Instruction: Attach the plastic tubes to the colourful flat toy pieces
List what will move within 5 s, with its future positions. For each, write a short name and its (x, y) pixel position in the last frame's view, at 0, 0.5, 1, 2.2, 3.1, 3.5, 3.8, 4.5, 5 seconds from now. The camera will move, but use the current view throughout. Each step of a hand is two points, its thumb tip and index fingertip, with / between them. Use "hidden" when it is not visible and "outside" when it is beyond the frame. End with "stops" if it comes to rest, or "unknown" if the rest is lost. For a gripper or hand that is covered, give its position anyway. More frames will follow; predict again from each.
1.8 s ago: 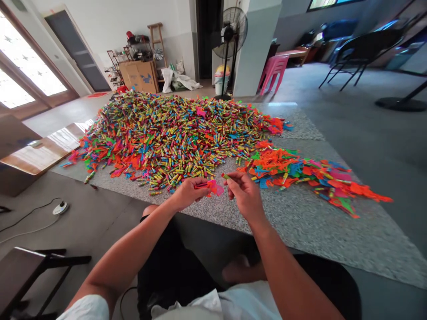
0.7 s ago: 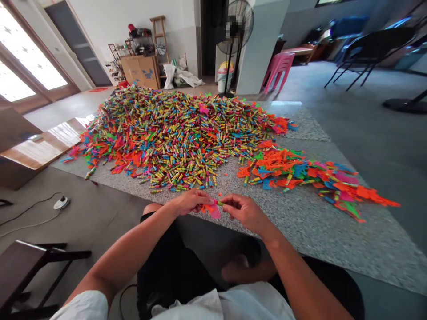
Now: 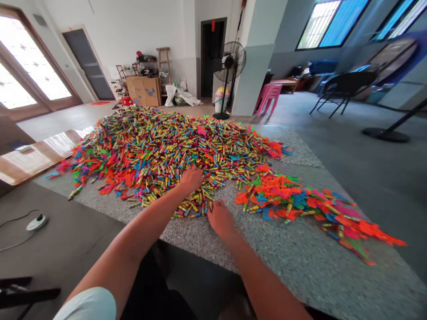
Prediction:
pink and orange flat toy: hidden hidden hidden (210, 222) (209, 229) (209, 230) (208, 227) (206, 226) (204, 233)
yellow plastic tube: (211, 206) (214, 216) (214, 216) (220, 212) (219, 214) (217, 219) (218, 213) (217, 217) (214, 224)
left hand: (201, 176)/(201, 173) (205, 177)/(207, 176) (191, 170)/(195, 167) (212, 216)/(211, 221) (213, 220)/(210, 225) (212, 221)/(208, 225) (212, 220)/(207, 224) (210, 219)/(207, 224) (208, 226)/(203, 228)
right hand: (212, 209)/(212, 207) (217, 219)/(215, 218) (217, 220)/(216, 219) (222, 214)/(218, 210) (223, 220)/(220, 214) (222, 224)/(219, 218) (224, 221)/(221, 215) (221, 221)/(218, 215) (220, 233)/(214, 226)

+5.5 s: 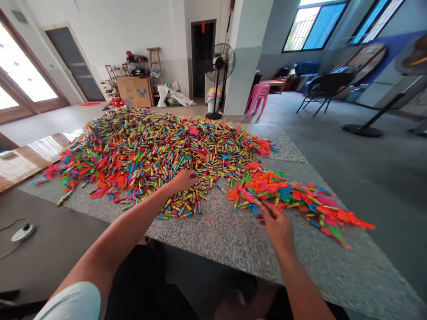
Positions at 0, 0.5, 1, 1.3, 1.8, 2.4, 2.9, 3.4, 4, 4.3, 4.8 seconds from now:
green and orange flat toy: hidden hidden (191, 161) (184, 189) (193, 197) (197, 196) (196, 198) hidden hidden hidden hidden
blue plastic tube: (222, 188) (222, 188) (218, 196) (216, 203) (204, 211) (210, 212) (206, 212) (261, 194) hidden hidden hidden
orange and pink flat toy: hidden hidden hidden hidden hidden hidden hidden hidden hidden (114, 181) (176, 220)
left hand: (198, 180)/(199, 180) (203, 159)/(205, 159) (192, 161)/(193, 158) (183, 185)/(185, 181) (191, 201)/(182, 198) (200, 202)/(196, 201) (200, 204)/(195, 203) (145, 189)/(142, 187) (123, 179)/(119, 180) (115, 176)/(113, 178) (181, 214)/(181, 211)
right hand: (256, 205)/(255, 203) (227, 201)/(223, 198) (224, 200)/(224, 198) (218, 205)/(219, 205) (202, 215)/(204, 211) (209, 215)/(210, 213) (205, 220)/(206, 215) (257, 196)/(255, 191) (183, 219)/(181, 214) (185, 212)/(185, 209) (192, 205)/(195, 205)

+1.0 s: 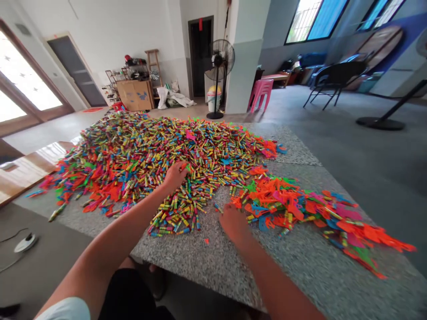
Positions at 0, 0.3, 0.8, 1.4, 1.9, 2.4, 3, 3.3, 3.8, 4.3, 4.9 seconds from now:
green and orange flat toy: (187, 169) (177, 206) (184, 219) (189, 219) (189, 220) hidden hidden hidden hidden hidden hidden
blue plastic tube: (218, 208) (216, 217) (197, 238) (205, 239) (201, 237) (268, 208) hidden hidden hidden hidden hidden
orange and pink flat toy: hidden hidden hidden hidden hidden hidden hidden (102, 195) (165, 247) (181, 250) (132, 252)
blue plastic tube with label: hidden hidden hidden hidden hidden hidden hidden hidden (180, 235) (192, 302) hidden
left hand: (188, 170)/(190, 165) (175, 202)/(178, 195) (181, 226)/(173, 220) (192, 228)/(188, 223) (192, 229)/(188, 225) (136, 203)/(134, 201) (117, 191)/(112, 192) (104, 191)/(102, 193) (169, 243)/(173, 234) (188, 239)/(185, 235) (140, 251)/(135, 248)
right hand: (226, 212)/(226, 210) (219, 219)/(220, 218) (194, 246)/(199, 236) (202, 245)/(206, 239) (200, 248)/(201, 239) (263, 212)/(260, 204) (179, 236)/(177, 229) (181, 228)/(182, 224) (183, 230)/(188, 228) (194, 235)/(192, 229) unknown

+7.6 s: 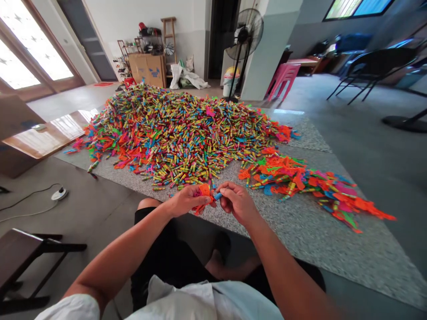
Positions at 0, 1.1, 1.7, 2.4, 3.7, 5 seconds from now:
orange and pink flat toy: (203, 196) (282, 161) hidden hidden hidden hidden
blue plastic tube with label: (218, 196) (282, 173) hidden hidden hidden hidden
orange flat toy with pink part: hidden hidden hidden (143, 153) (172, 146) (208, 174)
left hand: (212, 198)/(212, 204) (148, 162)/(147, 160) (143, 155)/(138, 153) (147, 156)/(142, 149) (181, 142)/(179, 147) (204, 162)/(214, 172)
right hand: (220, 190)/(219, 192) (271, 179)/(269, 180) (210, 190)/(209, 185) (212, 194)/(211, 190) (213, 184)/(215, 186) (215, 188)/(213, 186)

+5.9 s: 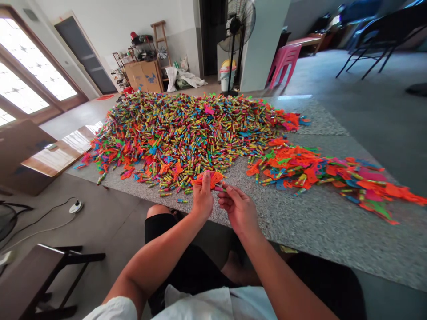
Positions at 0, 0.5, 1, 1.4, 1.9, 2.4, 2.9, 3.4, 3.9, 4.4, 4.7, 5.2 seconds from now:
orange flat toy with pink part: (209, 180) (271, 159) hidden hidden hidden hidden hidden hidden hidden hidden hidden hidden
pink plastic tube: (220, 188) (275, 171) hidden hidden hidden hidden hidden hidden hidden hidden hidden hidden
orange and magenta flat toy: hidden hidden (177, 167) (198, 171) (203, 175) (207, 179) (263, 153) hidden hidden hidden hidden hidden
blue and yellow plastic tube: hidden (226, 188) (225, 184) (213, 178) (217, 181) (219, 182) (267, 164) hidden hidden hidden hidden hidden
orange flat toy: hidden hidden hidden hidden hidden hidden hidden (166, 162) (177, 177) (201, 190) stops
blue plastic tube with label: (181, 201) (181, 201) (181, 201) (181, 201) (181, 201) (181, 201) (181, 201) (180, 200) (192, 187) (203, 183) (205, 184) (207, 187)
left hand: (207, 170)/(215, 175) (183, 168)/(181, 166) (181, 170)/(176, 167) (203, 174)/(203, 180) (211, 178)/(206, 186) (214, 185)/(210, 194) (174, 167)/(171, 163) (165, 165)/(162, 166) (180, 175)/(178, 175) (201, 194)/(199, 194) (204, 193)/(202, 189) (203, 194)/(203, 196)
right hand: (225, 186)/(223, 185) (270, 173)/(267, 172) (221, 185)/(222, 186) (219, 176)/(220, 175) (223, 178)/(223, 178) (224, 177)/(223, 178) (263, 169)/(262, 172) (187, 203)/(186, 199) (191, 191)/(191, 189) (208, 183)/(207, 182) (210, 184)/(209, 181) (211, 184)/(210, 184)

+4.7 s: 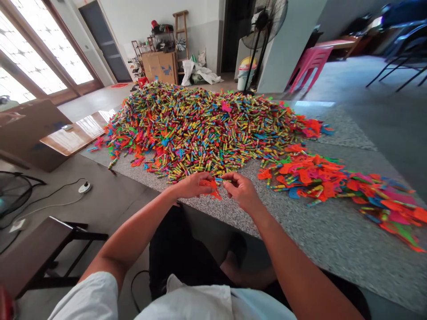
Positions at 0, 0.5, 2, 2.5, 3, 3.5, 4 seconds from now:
pink and blue flat toy: hidden hidden (179, 153) (179, 153) (200, 169) (209, 169) (212, 172)
left hand: (215, 190)/(213, 186) (213, 191)/(213, 193) (184, 154)/(177, 155) (179, 155)/(176, 158) (200, 170)/(194, 173) (214, 173)/(209, 172) (217, 176)/(214, 172)
right hand: (223, 181)/(222, 179) (224, 182)/(222, 182) (203, 192)/(201, 188) (198, 188)/(197, 184) (210, 176)/(211, 177) (222, 179)/(221, 179) (225, 177)/(225, 181)

